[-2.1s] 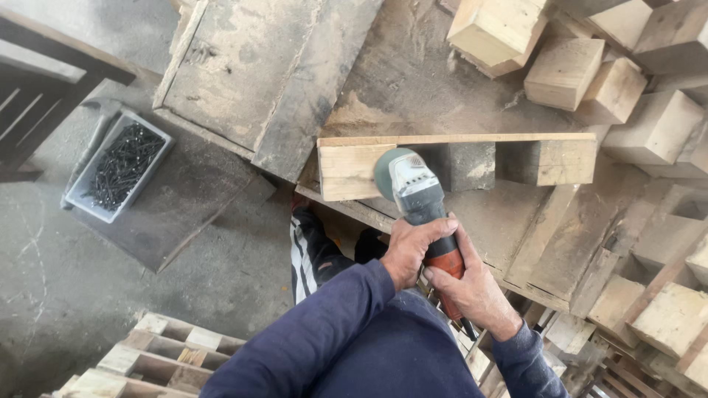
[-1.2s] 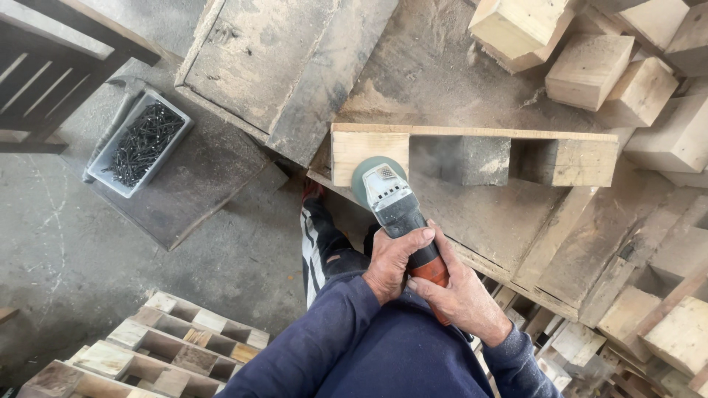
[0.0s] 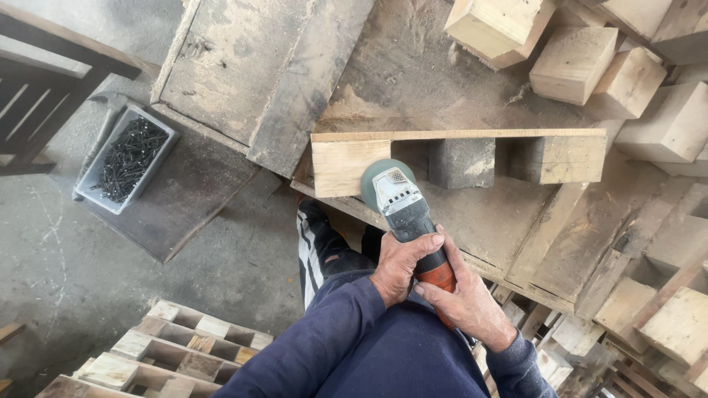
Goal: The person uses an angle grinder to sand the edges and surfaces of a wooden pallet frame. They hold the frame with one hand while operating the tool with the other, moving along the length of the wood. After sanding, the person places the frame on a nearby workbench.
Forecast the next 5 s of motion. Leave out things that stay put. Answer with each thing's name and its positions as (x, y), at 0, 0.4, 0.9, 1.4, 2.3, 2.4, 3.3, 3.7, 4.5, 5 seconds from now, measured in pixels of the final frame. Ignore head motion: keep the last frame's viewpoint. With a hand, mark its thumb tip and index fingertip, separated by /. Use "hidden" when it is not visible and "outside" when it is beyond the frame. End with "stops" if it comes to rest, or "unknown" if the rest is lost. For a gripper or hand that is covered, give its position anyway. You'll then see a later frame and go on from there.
orange and grey angle grinder: (416, 230) (439, 233) (363, 227) (378, 240) (427, 240) (440, 239) (386, 227) (394, 210) (345, 202) (394, 203)
left hand: (437, 238)/(435, 232) (464, 243)/(459, 234) (380, 238)/(385, 230) (400, 247)/(403, 242) (451, 249)/(450, 244) (459, 254)/(458, 248) (407, 237)/(410, 231) (414, 216)/(417, 210) (363, 206)/(371, 203) (413, 208)/(415, 204)
right hand: (419, 287)/(439, 225) (438, 293)/(470, 235) (376, 298)/(399, 230) (386, 300)/(406, 232) (428, 299)/(456, 239) (433, 301)/(468, 250) (401, 296)/(427, 235) (398, 268)/(424, 203) (355, 266)/(380, 200) (393, 262)/(423, 200)

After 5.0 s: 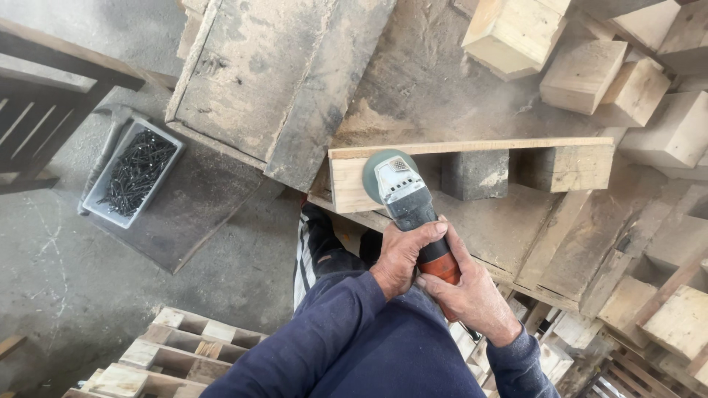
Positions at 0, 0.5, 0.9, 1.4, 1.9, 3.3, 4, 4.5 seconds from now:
orange and grey angle grinder: (418, 219) (439, 218) (453, 218) (371, 234) (371, 239) (437, 269) (513, 223) (506, 215)
left hand: (440, 225)/(438, 219) (462, 225)/(456, 217) (475, 228)/(472, 226) (389, 247)/(395, 242) (393, 249)/(395, 244) (463, 282)/(460, 273) (539, 222)/(527, 223) (536, 222)/(529, 222)
right hand: (420, 277)/(445, 214) (440, 275)/(469, 219) (445, 277)/(480, 228) (380, 301)/(408, 241) (381, 303)/(408, 238) (435, 326)/(461, 265) (524, 275)/(536, 221) (516, 273)/(529, 227)

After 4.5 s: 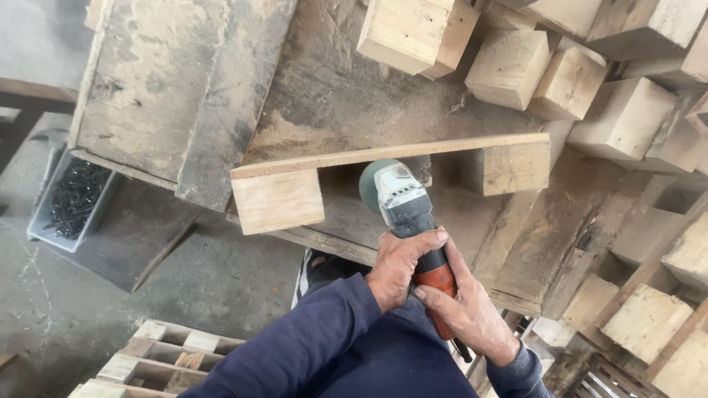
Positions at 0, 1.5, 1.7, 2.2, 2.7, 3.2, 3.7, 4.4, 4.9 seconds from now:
orange and grey angle grinder: (416, 230) (467, 250) (460, 250) (450, 258) (477, 250) (458, 230) (458, 229) (441, 212) (440, 221)
left hand: (439, 238)/(437, 237) (496, 260)/(489, 248) (488, 261)/(482, 249) (477, 269)/(471, 257) (507, 264)/(499, 250) (486, 236)/(479, 231) (489, 232)/(480, 225) (468, 219)/(461, 215) (464, 227)/(462, 223)
right hand: (424, 292)/(450, 240) (489, 308)/(496, 238) (484, 308)/(490, 237) (477, 312)/(475, 244) (497, 307)/(505, 241) (481, 289)/(489, 224) (480, 290)/(485, 219) (462, 270)/(471, 206) (468, 279)/(469, 213)

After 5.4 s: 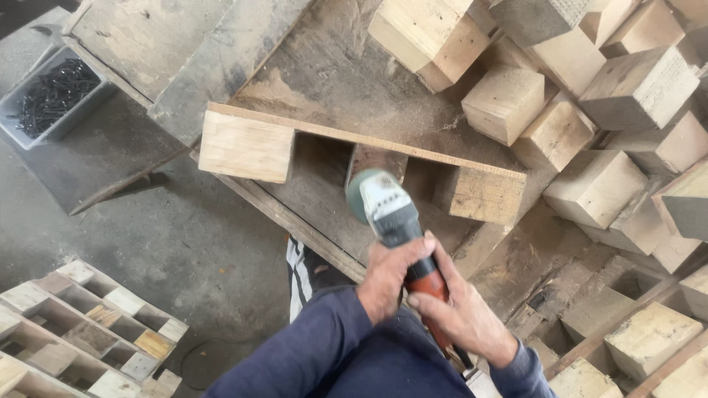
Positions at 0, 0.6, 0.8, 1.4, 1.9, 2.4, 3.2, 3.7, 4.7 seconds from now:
orange and grey angle grinder: (404, 238) (428, 230) (431, 228) (433, 241) (445, 221) (425, 221) (423, 237) (388, 256) (429, 277)
left hand: (428, 241)/(422, 234) (451, 234)/(447, 234) (454, 236)/(449, 231) (459, 241)/(453, 239) (469, 228)/(465, 228) (446, 223)/(445, 223) (445, 241)/(442, 234) (410, 268)/(410, 258) (451, 295)/(450, 287)
right hand: (416, 298)/(435, 235) (430, 283)/(459, 230) (433, 284)/(463, 228) (435, 294)/(460, 234) (447, 275)/(469, 228) (435, 283)/(454, 222) (426, 296)/(453, 235) (394, 319)/(416, 251) (413, 343)/(454, 299)

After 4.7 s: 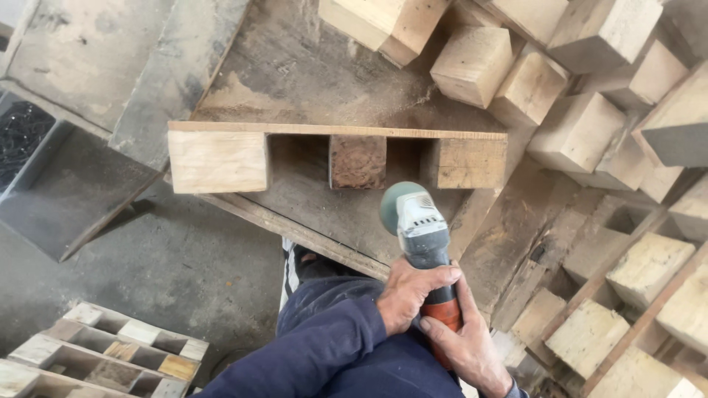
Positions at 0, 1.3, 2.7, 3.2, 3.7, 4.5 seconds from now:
orange and grey angle grinder: (428, 255) (412, 234) (260, 128) (228, 123) (258, 123) (328, 158)
left hand: (452, 270)/(451, 262) (435, 242)/(430, 238) (279, 129)/(283, 123) (243, 120)/(251, 115) (278, 123)/(283, 118) (351, 162)/(354, 158)
right hand: (425, 322)/(457, 271) (406, 296)/(441, 246) (292, 186)/(293, 115) (270, 177)/(261, 111) (293, 179)/(284, 105) (350, 217)/(356, 142)

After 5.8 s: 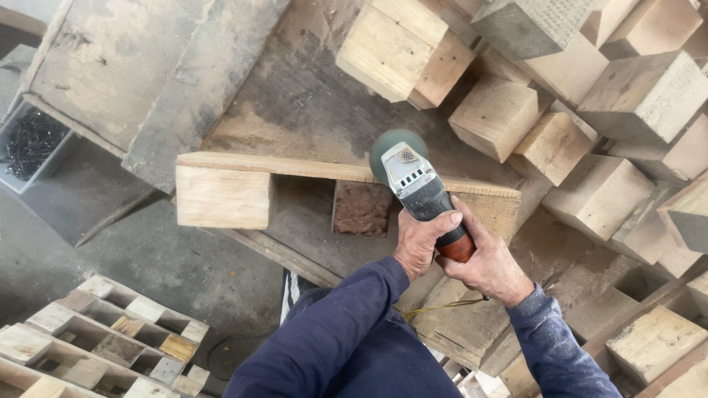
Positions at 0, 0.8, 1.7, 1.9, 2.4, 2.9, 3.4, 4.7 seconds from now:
orange and grey angle grinder: (427, 201) (457, 214) (492, 204) (486, 204) (459, 208) (434, 207) (451, 203) (419, 223)
left hand: (455, 215)/(449, 202) (472, 242)/(465, 229) (497, 228)/(482, 221) (492, 228)/(479, 219) (462, 236)/(457, 222) (433, 234)/(423, 222) (448, 228)/(435, 215) (422, 254)/(419, 233)
right hand: (443, 261)/(456, 197) (422, 265)/(478, 228) (443, 224)/(485, 225) (438, 220)/(480, 222) (405, 225)/(451, 219) (382, 230)/(435, 221) (402, 215)/(442, 212) (359, 261)/(421, 234)

